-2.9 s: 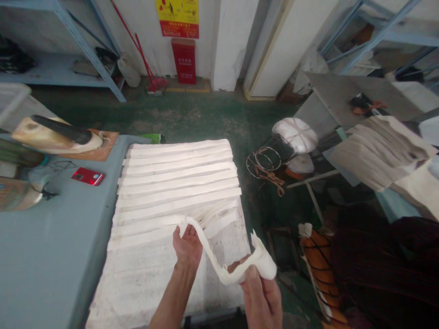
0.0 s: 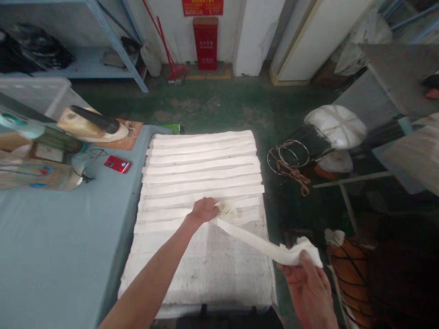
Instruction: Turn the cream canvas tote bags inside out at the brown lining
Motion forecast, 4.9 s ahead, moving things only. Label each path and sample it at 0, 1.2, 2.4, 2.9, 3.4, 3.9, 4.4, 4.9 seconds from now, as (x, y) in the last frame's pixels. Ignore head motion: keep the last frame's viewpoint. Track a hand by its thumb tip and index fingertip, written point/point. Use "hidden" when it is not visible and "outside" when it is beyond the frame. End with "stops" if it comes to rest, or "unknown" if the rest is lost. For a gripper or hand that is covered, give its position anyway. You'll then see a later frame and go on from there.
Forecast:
long cream fabric strips: (237, 232) (235, 223) (255, 238) (257, 250) (252, 261) (201, 229) (209, 226) (206, 220)
left hand: (219, 210)/(216, 204) (225, 214)/(214, 226) (253, 244)/(249, 248) (248, 256)/(256, 258) (242, 267)/(256, 266) (253, 252)/(258, 253) (264, 241)/(261, 232) (265, 241)/(277, 217)

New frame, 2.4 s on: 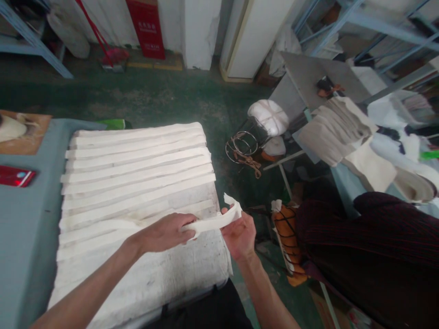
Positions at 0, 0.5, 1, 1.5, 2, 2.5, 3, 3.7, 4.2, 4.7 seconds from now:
long cream fabric strips: (199, 226) (201, 236) (199, 249) (141, 234) (154, 228) (149, 222) (153, 215) (146, 227) (153, 249) (141, 240)
left hand: (196, 232)/(195, 237) (192, 245)/(201, 244) (187, 257)/(203, 252) (197, 240)/(202, 239) (210, 227)/(208, 219) (205, 226)/(214, 202) (129, 225)/(142, 219) (109, 220)/(120, 213) (111, 231)/(120, 227) (115, 230)/(124, 227)
right hand: (239, 209)/(233, 207) (246, 214)/(241, 211) (246, 218)/(237, 216) (201, 247)/(196, 237) (209, 223)/(205, 218) (210, 203)/(206, 199) (199, 192)/(197, 186) (189, 208)/(185, 200) (195, 238)/(194, 232) (157, 213)/(152, 217)

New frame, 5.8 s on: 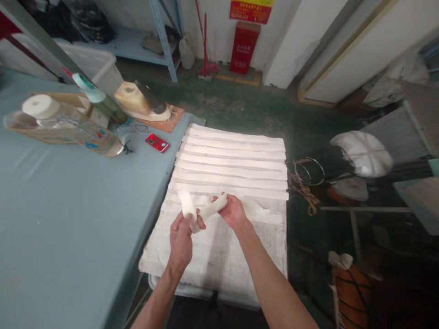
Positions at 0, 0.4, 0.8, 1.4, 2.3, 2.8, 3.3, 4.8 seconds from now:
long cream fabric strips: (204, 214) (201, 229) (213, 232) outside hidden hidden hidden outside
left hand: (191, 212)/(195, 213) (170, 221)/(174, 212) (173, 225)/(170, 215) (133, 316)/(122, 304) unknown
right hand: (226, 190)/(221, 190) (245, 205)/(241, 205) (279, 228)/(277, 220) outside/(317, 317) outside outside unknown

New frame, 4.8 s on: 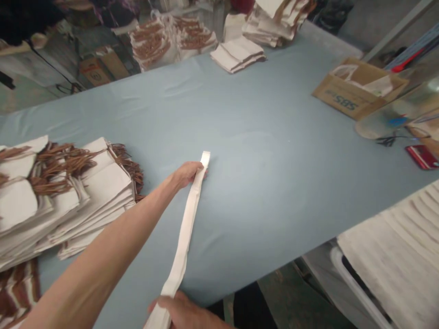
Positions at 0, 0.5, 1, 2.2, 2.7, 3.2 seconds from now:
long cream fabric strips: (185, 236) (185, 232) (184, 230) (183, 242) (180, 251) (159, 255)
left hand: (207, 164)/(206, 166) (203, 151)/(202, 154) (202, 143)/(199, 144) (184, 255)/(176, 244) (176, 278)/(170, 260) (141, 286)/(135, 273)

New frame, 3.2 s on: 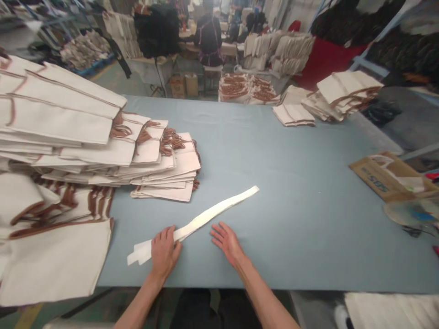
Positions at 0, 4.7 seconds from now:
left hand: (176, 240)/(175, 228) outside
right hand: (221, 223)/(217, 222) outside

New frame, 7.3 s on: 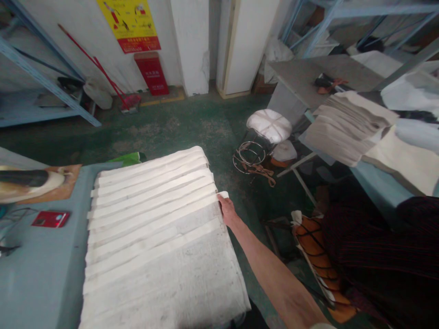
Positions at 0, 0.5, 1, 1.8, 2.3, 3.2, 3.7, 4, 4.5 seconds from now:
short cream fabric strip: (202, 203) (205, 201) (200, 201) (183, 205) (137, 196) outside hidden hidden hidden
right hand: (217, 195)/(217, 194) (216, 193)/(219, 190) (209, 192)/(208, 191) (181, 197)/(185, 200) (121, 201)/(123, 201) outside unknown

